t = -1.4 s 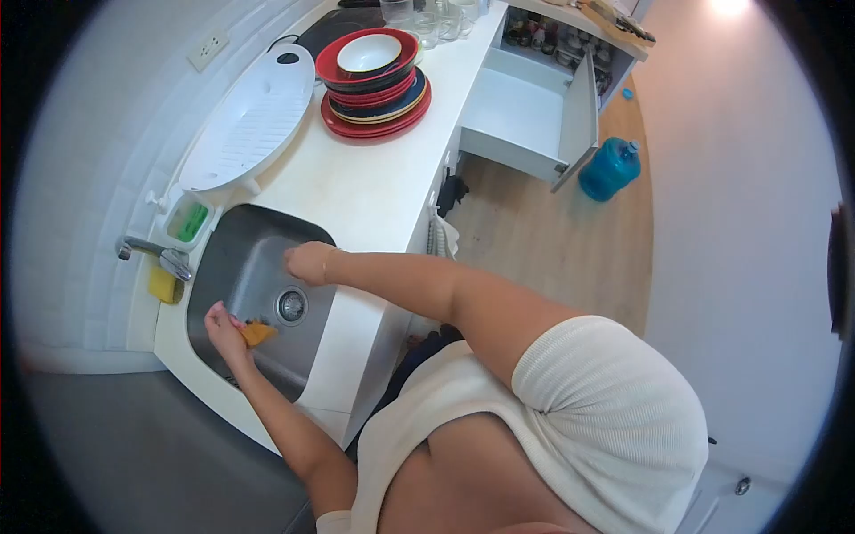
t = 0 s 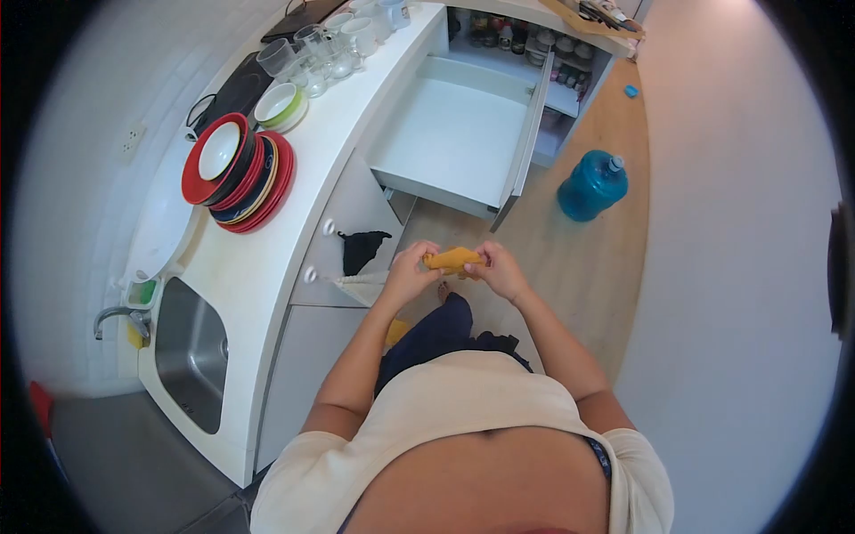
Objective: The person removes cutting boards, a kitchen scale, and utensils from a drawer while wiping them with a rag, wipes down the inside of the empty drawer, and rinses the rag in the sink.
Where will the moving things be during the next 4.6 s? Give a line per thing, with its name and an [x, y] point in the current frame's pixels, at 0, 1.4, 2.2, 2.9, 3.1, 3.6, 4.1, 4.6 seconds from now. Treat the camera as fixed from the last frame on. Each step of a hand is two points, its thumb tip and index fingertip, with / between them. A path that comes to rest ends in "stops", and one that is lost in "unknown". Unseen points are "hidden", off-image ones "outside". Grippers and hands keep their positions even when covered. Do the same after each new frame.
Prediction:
yellow rag: [453, 259] [500, 252] [489, 242] [454, 156] [456, 107] [501, 42] [503, 37] [472, 25]
shallow white inner drawer: [399, 99] [404, 123] [462, 107] [467, 103] stops
white cutting board with grey ends: hidden hidden [447, 55] [447, 55] [447, 55] [446, 63] [448, 60] [483, 60]
left hand: [440, 270]/[435, 251] [484, 254]/[481, 261] [473, 239]/[471, 248] [444, 152]/[435, 167] [452, 100]/[439, 111] [434, 84]/[430, 96] [428, 75]/[428, 84] [474, 80]/[466, 97]
right hand: [468, 267]/[474, 254] [404, 100]/[399, 98] [522, 90]/[518, 91] [527, 86]/[520, 84] [524, 86]/[513, 86] [499, 36]/[494, 39] [504, 30]/[500, 33] [485, 30]/[472, 29]

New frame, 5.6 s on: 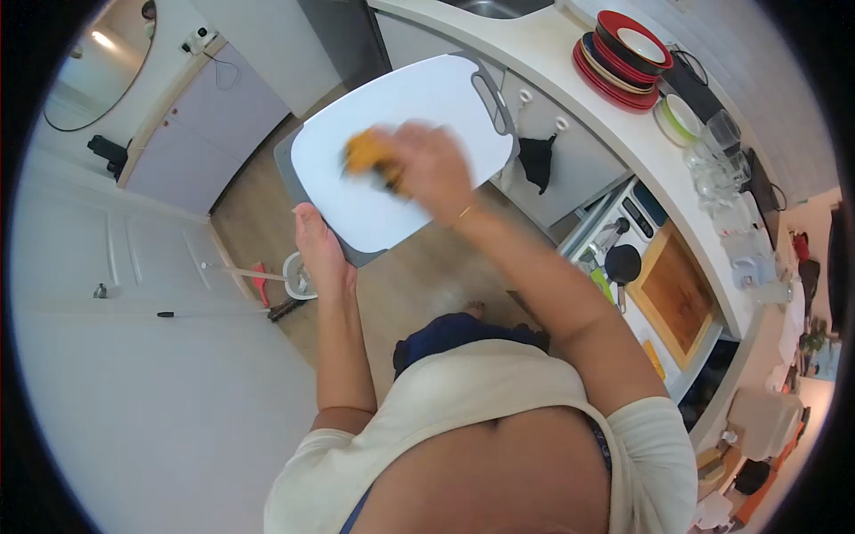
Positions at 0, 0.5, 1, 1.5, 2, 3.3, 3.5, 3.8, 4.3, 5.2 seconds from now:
yellow rag: [370, 156] [389, 111] [514, 75] [598, 139] [660, 326] [685, 362] [684, 365] [688, 368] [699, 412] [597, 252]
white cutting board with grey ends: [398, 158] [436, 168] [425, 162] [467, 136] [514, 57] [534, 51] stops
wooden cutting board: [675, 294] [675, 294] [675, 294] [675, 294] [675, 294] [663, 296] [663, 298] [666, 300] [664, 340] [335, 167]
left hand: [299, 201]/[319, 186] [334, 192]/[354, 184] [311, 207]/[344, 182] [346, 168]/[374, 151] [456, 56]/[475, 53] [665, 280]/[647, 259] [665, 269]/[646, 256] [660, 262]/[654, 265] [658, 307]/[649, 306] [264, 173]/[258, 163]
right hand: [398, 159]/[380, 134] [381, 148]/[369, 117] [519, 106]/[521, 82] [604, 159]/[606, 146] [672, 318]/[669, 315] [698, 362]/[696, 353] [696, 366]/[695, 357] [700, 364]/[696, 358] [713, 410]/[710, 404] [603, 246]/[607, 232]

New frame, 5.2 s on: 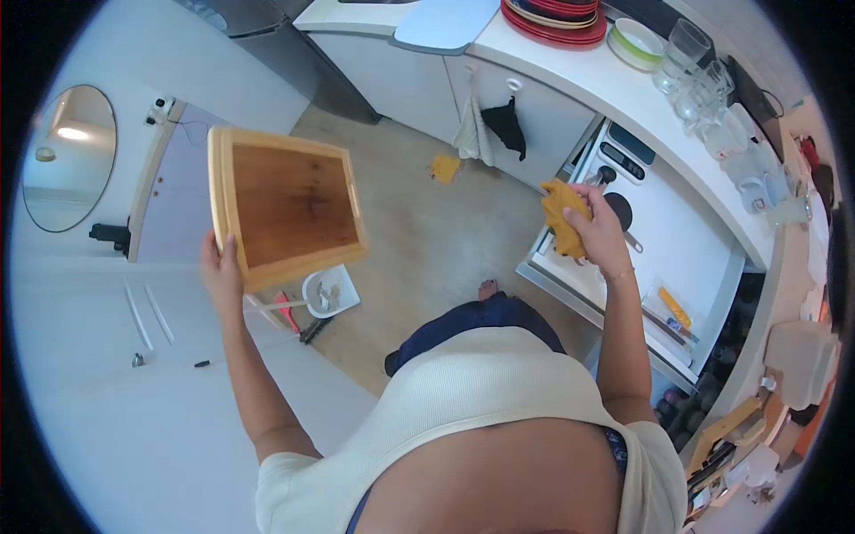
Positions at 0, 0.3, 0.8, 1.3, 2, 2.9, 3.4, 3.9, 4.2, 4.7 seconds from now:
yellow rag: [564, 218] [582, 208] [628, 229] [645, 245] [639, 186] [581, 168] [454, 49] [442, 106] [424, 36] [478, 63]
wooden cutting board: [289, 206] [284, 116] [398, 14] stops
blue and white kitchen scale: [627, 151] [627, 151] [627, 151] [627, 151] [627, 153] [512, 113] [434, 99] [431, 70] [416, 76] [433, 84]
left hand: [226, 235]/[220, 227] [202, 184]/[203, 180] [354, 40]/[358, 41] [363, 52]/[373, 57] [413, 148]/[419, 150] [496, 109]/[488, 95] [426, 104]/[415, 86] [419, 84]/[409, 69] [413, 87]/[400, 62] [405, 84]/[402, 69]
right hand: [568, 209]/[571, 192] [585, 199]/[588, 183] [639, 223]/[649, 216] [657, 226]/[656, 230] [645, 162]/[638, 169] [584, 148]/[597, 142] [473, 65]/[460, 46] [448, 107]/[442, 89] [444, 50]/[432, 35] [470, 56]/[472, 45]

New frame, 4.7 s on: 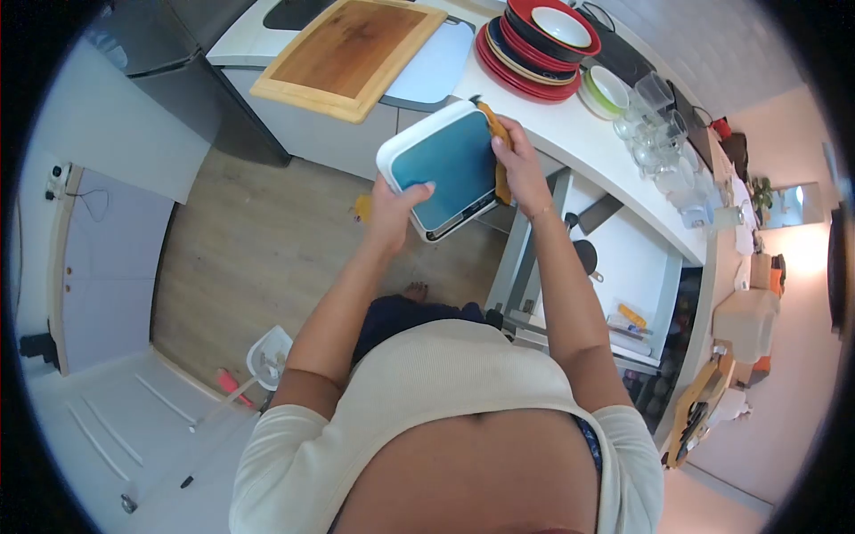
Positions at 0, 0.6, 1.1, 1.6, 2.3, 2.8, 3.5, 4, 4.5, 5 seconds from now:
yellow rag: [498, 147] [523, 170] [497, 142] [468, 190] [482, 183] [483, 172] [451, 173] [426, 138] [523, 186] [473, 207]
blue and white kitchen scale: [444, 170] [450, 154] [431, 162] [444, 143] [447, 128] [463, 129] [474, 132] [478, 165] [463, 163] [442, 94]
left hand: [428, 181]/[413, 153] [368, 140]/[423, 131] [381, 153]/[399, 141] [410, 141]/[417, 130] [403, 137]/[419, 126] [422, 145]/[447, 141] [407, 151]/[439, 146] [413, 164]/[432, 151] [417, 161]/[437, 153] [414, 91]/[421, 86]
right hand: [492, 139]/[488, 121] [518, 158]/[515, 143] [505, 178]/[493, 155] [466, 229]/[468, 199] [501, 222]/[489, 194] [495, 202]/[474, 183] [455, 202]/[441, 169] [442, 158]/[432, 125] [523, 195]/[533, 176] [476, 202]/[477, 186]

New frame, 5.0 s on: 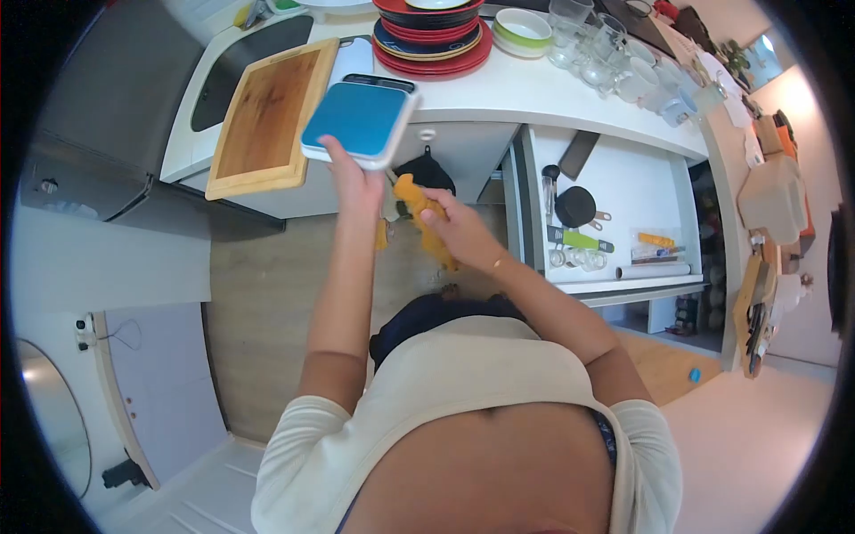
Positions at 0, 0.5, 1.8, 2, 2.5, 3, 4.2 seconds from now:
yellow rag: [425, 218] [582, 256] [690, 205] [699, 227] [648, 226] [607, 226] [624, 222]
blue and white kitchen scale: [359, 120] [268, 99] stops
flat dark grey knife sheath: [578, 154] [578, 154] [651, 189] [642, 172] [533, 86] [517, 85] [517, 85]
left hand: [325, 138]/[334, 125] [239, 109]/[258, 109] [647, 198]/[662, 159] [640, 182]/[663, 143] [538, 93]/[555, 69] [586, 211]/[565, 200] [586, 215]/[570, 198]
right hand: [422, 213]/[422, 194] [586, 236]/[584, 228] [685, 200]/[687, 194] [698, 218]/[700, 214] [670, 248]/[668, 241] [593, 218]/[590, 208] [605, 213]/[596, 203]

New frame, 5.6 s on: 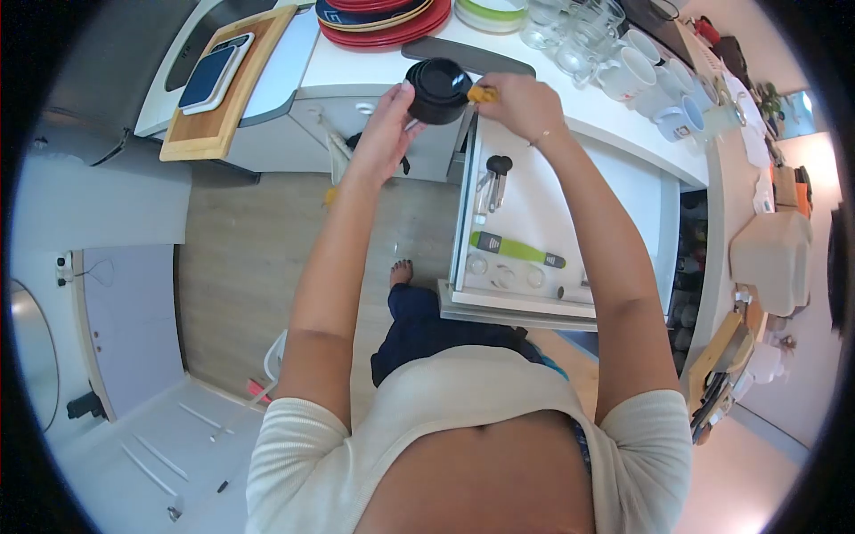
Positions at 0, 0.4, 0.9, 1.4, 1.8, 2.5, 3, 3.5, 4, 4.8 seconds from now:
yellow rag: [482, 95] [532, 62] [569, 103] [557, 225] [554, 216] [548, 183] [462, 150] [457, 181] [535, 245] [572, 247]
black nested measuring cups: [438, 91] [500, 49] [499, 56] stops
black measuring spoons with metal handles: [497, 175] [497, 175] [497, 182] [495, 189] [514, 173] [462, 179] [469, 198] [308, 93] [295, 80] [279, 62]
green adjustable measuring spoon: [517, 250] [517, 250] [517, 250] [517, 250] [517, 250] [517, 250] [517, 250] [517, 250] [509, 249] [548, 238]
left hand: [406, 84]/[410, 82] [426, 111]/[427, 116] [512, 168]/[507, 153] [513, 177]/[499, 155] [529, 170]/[524, 155] [472, 147]/[473, 136] [452, 136]/[466, 139] [321, 61]/[321, 59] [307, 38]/[290, 39] [494, 212]/[496, 213]
right hand: [484, 107]/[484, 87] [527, 76]/[535, 61] [558, 110]/[570, 96] [551, 229]/[558, 225] [545, 216]/[550, 212] [543, 187]/[548, 180] [461, 159]/[473, 161] [426, 157]/[440, 144] [534, 248]/[537, 236] [566, 249]/[576, 241]

